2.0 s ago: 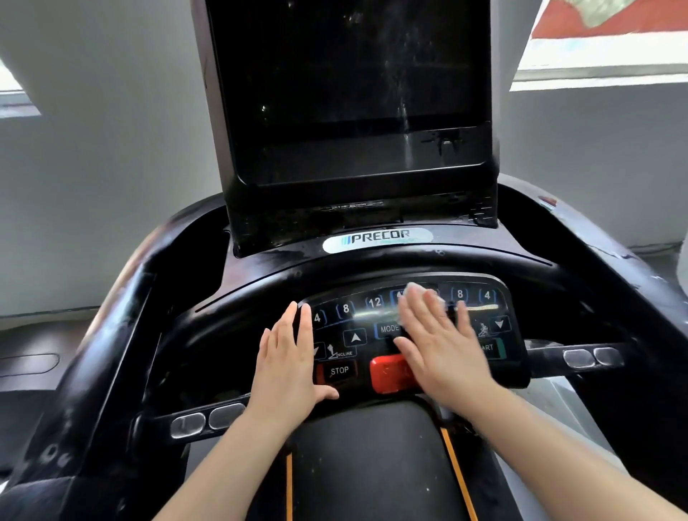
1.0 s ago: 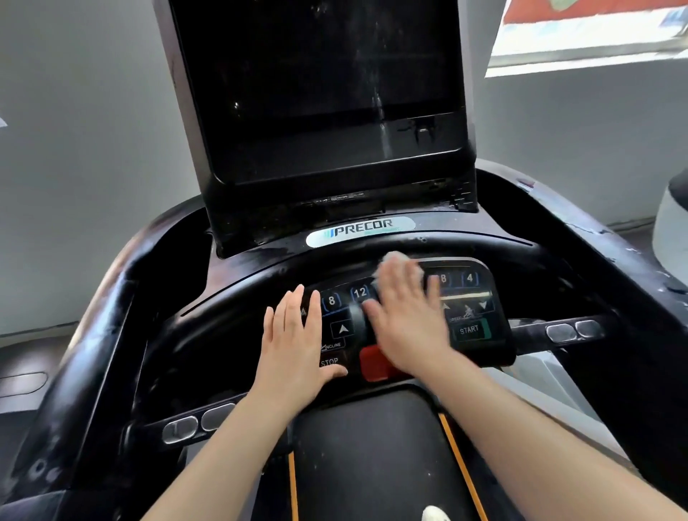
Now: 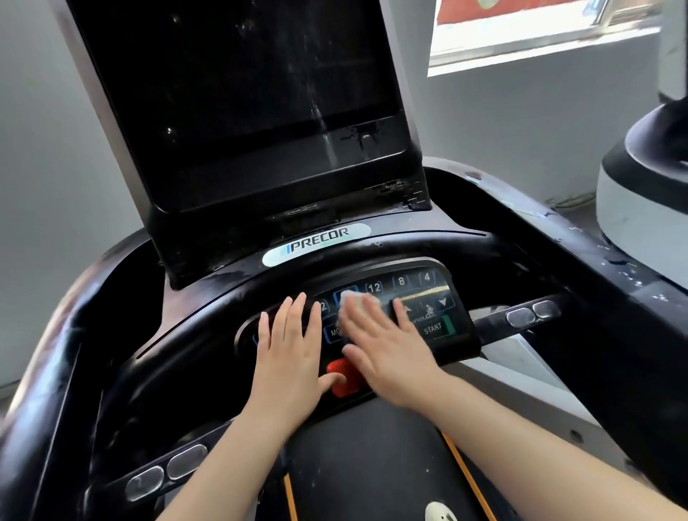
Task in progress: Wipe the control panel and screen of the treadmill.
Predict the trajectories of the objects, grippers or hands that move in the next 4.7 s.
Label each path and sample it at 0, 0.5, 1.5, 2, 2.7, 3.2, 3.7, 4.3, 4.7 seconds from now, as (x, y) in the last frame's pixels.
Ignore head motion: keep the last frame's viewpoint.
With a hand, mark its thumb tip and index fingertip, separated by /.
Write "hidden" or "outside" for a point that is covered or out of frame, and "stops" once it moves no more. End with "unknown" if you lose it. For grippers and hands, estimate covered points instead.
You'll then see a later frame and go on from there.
small white wipe: (353, 304) (388, 305) (429, 316) (418, 322) (418, 257) (447, 290) (457, 315) (452, 359) (451, 345)
left hand: (333, 409)/(303, 328) (358, 423)/(334, 337) (396, 393)/(387, 318) (375, 443)/(369, 356) (391, 389)/(389, 318) (362, 446)/(361, 358) (355, 444)/(361, 354) (346, 432)/(362, 345) (337, 429)/(351, 345)
right hand: (341, 345)/(335, 301) (390, 338)/(380, 298) (416, 344)/(416, 313) (415, 347)/(407, 325) (407, 270)/(419, 240) (433, 305)/(446, 275) (432, 335)/(453, 316) (419, 348)/(454, 339) (415, 354)/(449, 331)

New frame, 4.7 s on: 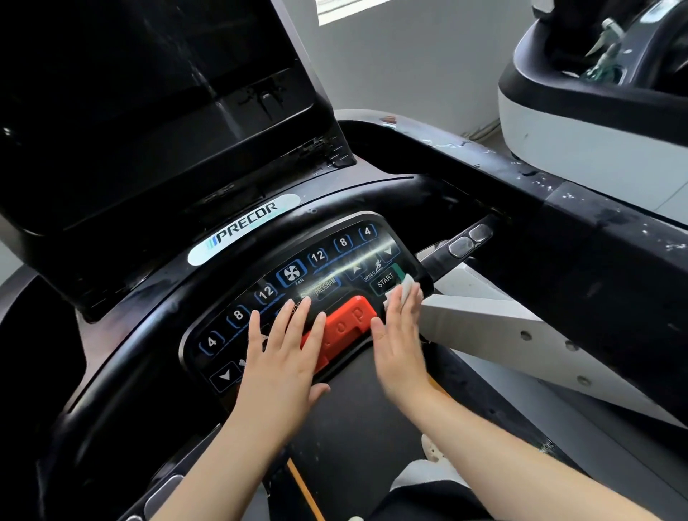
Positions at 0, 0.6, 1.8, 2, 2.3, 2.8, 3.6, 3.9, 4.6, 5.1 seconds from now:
small white wipe: (405, 291) (338, 250) (267, 360) (290, 397) (259, 417) (243, 434) (331, 375) (372, 336) (360, 297) (349, 325)
left hand: (318, 406)/(310, 321) (301, 426)/(275, 337) (288, 460)/(206, 389) (251, 433)/(178, 380) (218, 450)/(191, 375) (221, 442)/(194, 374) (263, 452)/(266, 375) (304, 431)/(287, 362) (321, 429)/(289, 362) (306, 434)/(289, 360)
right hand: (374, 310)/(401, 278) (352, 286)/(331, 249) (295, 414)/(274, 365) (314, 457)/(288, 394) (274, 480)/(246, 420) (255, 493)/(236, 437) (368, 378)/(335, 374) (402, 331)/(369, 335) (363, 347)/(352, 301) (360, 368)/(340, 330)

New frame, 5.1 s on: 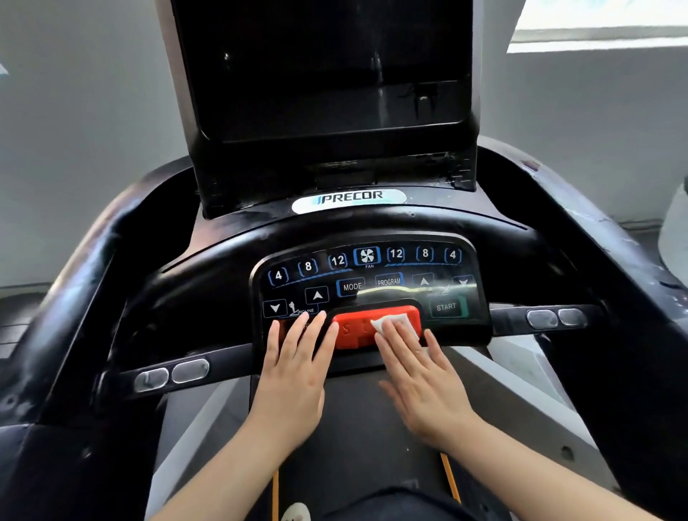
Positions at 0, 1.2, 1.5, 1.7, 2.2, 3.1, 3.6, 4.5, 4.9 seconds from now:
small white wipe: (392, 327) (373, 344) (393, 339) (417, 335) (362, 305) (327, 210) (304, 190) (239, 189) (212, 187)
left hand: (309, 394)/(327, 325) (281, 391)/(295, 332) (286, 390)/(297, 329) (288, 393)/(301, 328) (293, 387)/(302, 330) (273, 271)/(249, 222) (223, 234)/(224, 205) (214, 241)/(211, 217) (204, 236)/(208, 221)
right hand: (382, 368)/(382, 326) (360, 389)/(360, 339) (392, 378)/(392, 333) (399, 368)/(419, 324) (363, 326)/(366, 295) (351, 223)/(318, 203) (274, 207)/(293, 186) (251, 193)/(233, 196) (226, 195)/(230, 204)

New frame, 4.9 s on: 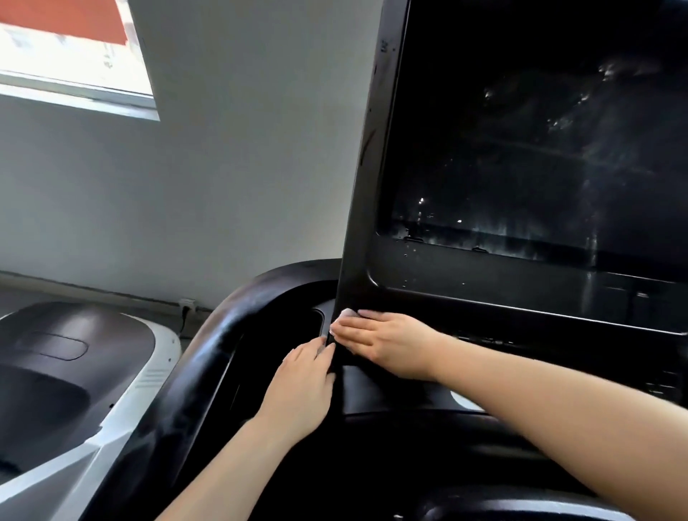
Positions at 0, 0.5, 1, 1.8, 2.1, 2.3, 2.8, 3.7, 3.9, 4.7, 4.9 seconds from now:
small white wipe: (346, 320) (333, 318) (398, 330) (473, 343) (408, 326) (348, 315) (503, 346) (578, 356) (535, 347) outside (631, 368)
left hand: (327, 388)/(331, 361) (321, 374)/(329, 357) (341, 374)/(341, 359) (379, 370)/(371, 349) (360, 366)/(350, 346) (333, 366)/(324, 343) (413, 378)/(401, 357) (481, 366)/(506, 345) (510, 367)/(539, 348) (600, 387)/(627, 371) (596, 382)/(618, 358)
right hand: (365, 342)/(357, 341) (347, 356)/(338, 327) (409, 362)/(402, 336) (488, 370)/(473, 341) (414, 366)/(397, 330) (353, 360)/(330, 315) (521, 368)/(499, 352) (601, 383)/(571, 358) (552, 379)/(529, 364) outside/(659, 363) (639, 399)/(588, 360)

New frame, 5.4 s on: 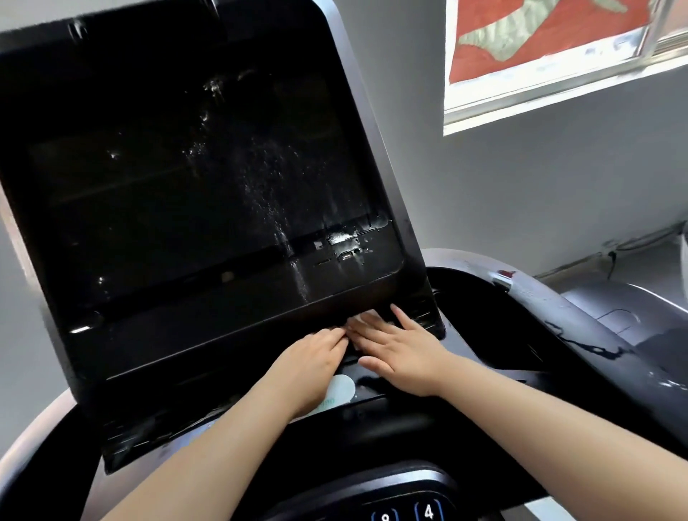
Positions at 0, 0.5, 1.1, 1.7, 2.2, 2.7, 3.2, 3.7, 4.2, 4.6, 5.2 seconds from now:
small white wipe: (363, 322) (375, 338) (426, 313) (381, 298) (400, 282) (377, 292) (281, 337) (114, 396) (64, 357) (17, 304) outside
left hand: (335, 356)/(356, 320) (328, 358)/(350, 327) (325, 374)/(342, 337) (325, 346)/(345, 304) (325, 344)/(351, 309) (262, 366)/(287, 332) (161, 410)/(195, 369) (31, 451)/(82, 403) (13, 409)/(4, 355) (27, 358)/outside (13, 268)/outside
right hand: (360, 356)/(345, 324) (359, 359)/(353, 337) (395, 339)/(418, 302) (370, 314)/(393, 277) (404, 318)/(393, 277) (404, 314)/(369, 288) (300, 351)/(281, 327) (139, 412)/(117, 390) (73, 377)/(87, 345) (49, 330)/(58, 301) outside/(8, 206)

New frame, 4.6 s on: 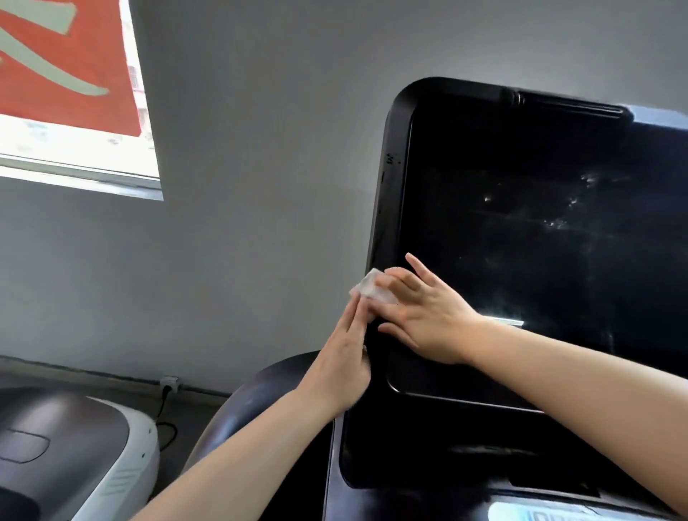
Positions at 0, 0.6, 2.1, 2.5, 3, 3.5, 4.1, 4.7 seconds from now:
small white wipe: (372, 288) (374, 245) (395, 130) (401, 112) (404, 126) (423, 81) (413, 99) (428, 82)
left hand: (359, 339)/(373, 283) (419, 265)/(378, 229) (422, 145)/(404, 114) (427, 124)/(411, 95) (427, 155)/(422, 113) (446, 91)/(442, 74) (428, 118)/(429, 82) (438, 96)/(451, 54)
right hand: (380, 322)/(374, 294) (413, 240)/(401, 205) (429, 211)/(430, 209) (443, 129)/(459, 90) (451, 118)/(457, 82) (457, 119)/(457, 79) (461, 115)/(459, 79) (445, 98)/(432, 55)

